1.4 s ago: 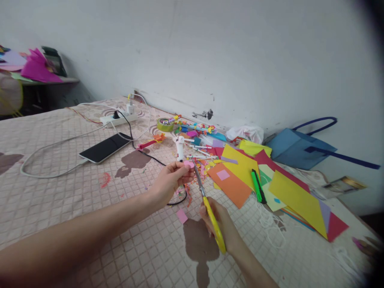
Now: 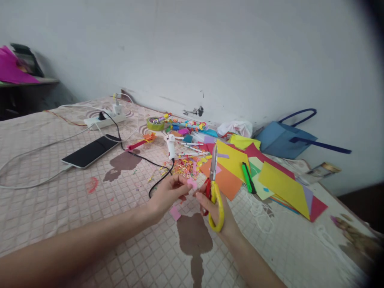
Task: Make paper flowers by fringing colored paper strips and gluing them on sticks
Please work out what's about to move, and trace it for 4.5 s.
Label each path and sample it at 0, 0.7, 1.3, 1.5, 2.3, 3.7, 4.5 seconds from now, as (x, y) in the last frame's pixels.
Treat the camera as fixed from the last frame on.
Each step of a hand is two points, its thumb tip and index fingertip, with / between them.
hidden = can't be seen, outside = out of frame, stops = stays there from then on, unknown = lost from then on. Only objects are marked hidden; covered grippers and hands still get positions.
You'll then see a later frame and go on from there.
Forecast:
yellow and red scissors: (213, 186) (216, 186) (199, 195) (198, 195) (198, 197) (202, 192) (206, 188)
small pink paper cutout: (192, 184) (196, 193) (182, 166) (181, 165) (180, 164) hidden (153, 171)
left hand: (195, 184)/(189, 187) (198, 190)/(191, 194) (185, 165)/(180, 169) (184, 164)/(179, 168) (183, 163)/(178, 166) (153, 167)/(151, 166) (179, 210)/(175, 210)
right hand: (197, 193)/(202, 196) (199, 193)/(204, 194) (193, 199)/(198, 210) (192, 200)/(198, 210) (189, 203)/(198, 210) (192, 200)/(201, 205) (199, 189)/(202, 199)

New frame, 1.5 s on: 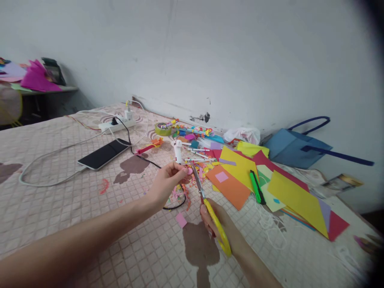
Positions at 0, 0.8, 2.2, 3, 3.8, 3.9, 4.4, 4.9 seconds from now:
yellow and red scissors: (205, 202) (205, 204) (209, 199) (213, 195) (223, 191) (223, 191) (219, 192) (216, 194)
small pink paper cutout: (189, 170) (188, 169) hidden (160, 174) stops
small pink paper square: (181, 220) (181, 220) (181, 220) (187, 218) (205, 198) (204, 198) (200, 203) (198, 204)
left hand: (192, 170)/(187, 173) (191, 169)/(186, 172) (160, 171)/(159, 170) (185, 216)/(181, 216) (208, 198)/(201, 201) (206, 197)/(199, 200) (203, 202)/(197, 203) (205, 202)/(197, 204)
right hand: (199, 207)/(204, 217) (196, 210)/(205, 217) (198, 207)/(208, 212) (206, 195)/(208, 207) (208, 198)/(214, 198) (207, 198)/(213, 198) (202, 199)/(209, 200) (201, 201)/(208, 202)

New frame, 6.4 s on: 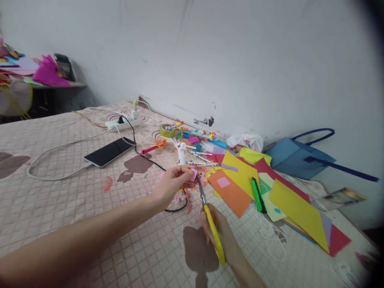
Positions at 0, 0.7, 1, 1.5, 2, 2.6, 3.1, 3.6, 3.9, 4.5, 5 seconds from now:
right hand: (198, 212)/(202, 221) (198, 213)/(204, 222) (197, 213)/(204, 221) (197, 214)/(204, 222) (197, 213)/(203, 222) (195, 214)/(202, 222) (201, 213)/(204, 224) (206, 210)/(205, 220) (205, 208)/(205, 220) (199, 212)/(204, 222) (197, 214)/(203, 223)

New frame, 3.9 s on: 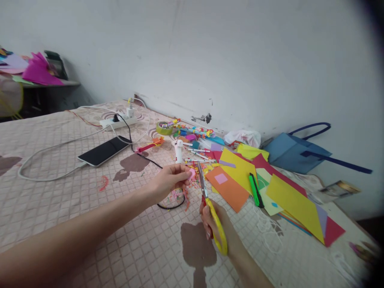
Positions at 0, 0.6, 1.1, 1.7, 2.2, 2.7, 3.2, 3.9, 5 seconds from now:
right hand: (202, 205)/(203, 216) (197, 208)/(202, 218) (194, 210)/(201, 219) (194, 209)/(200, 218) (200, 207)/(203, 218) (199, 208)/(202, 219) (196, 211)/(201, 220) (195, 211)/(202, 219) (204, 204)/(205, 214)

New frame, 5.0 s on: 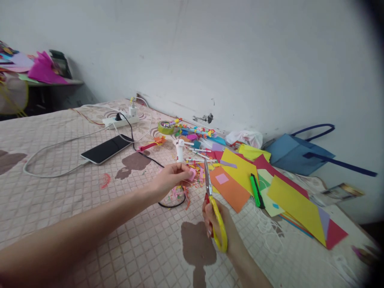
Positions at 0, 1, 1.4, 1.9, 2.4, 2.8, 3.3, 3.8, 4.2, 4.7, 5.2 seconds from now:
yellow and red scissors: (211, 200) (219, 197) (221, 195) (220, 196) (222, 196) (208, 204) (205, 206) stops
small pink paper square: (193, 174) (202, 211) (202, 205) (198, 196) (198, 205) (194, 175) (192, 173) (192, 173) stops
left hand: (196, 173)/(190, 176) (203, 206)/(206, 206) (203, 207)/(199, 207) (203, 193)/(196, 197) (202, 203)/(195, 206) (196, 173)/(190, 177) (195, 170)/(190, 175) stops
right hand: (205, 203)/(205, 214) (205, 202)/(209, 206) (206, 199)/(211, 202) (205, 200)/(210, 203) (205, 200)/(212, 202) (202, 206)/(202, 216) (197, 208)/(203, 219) (197, 209)/(202, 218) stops

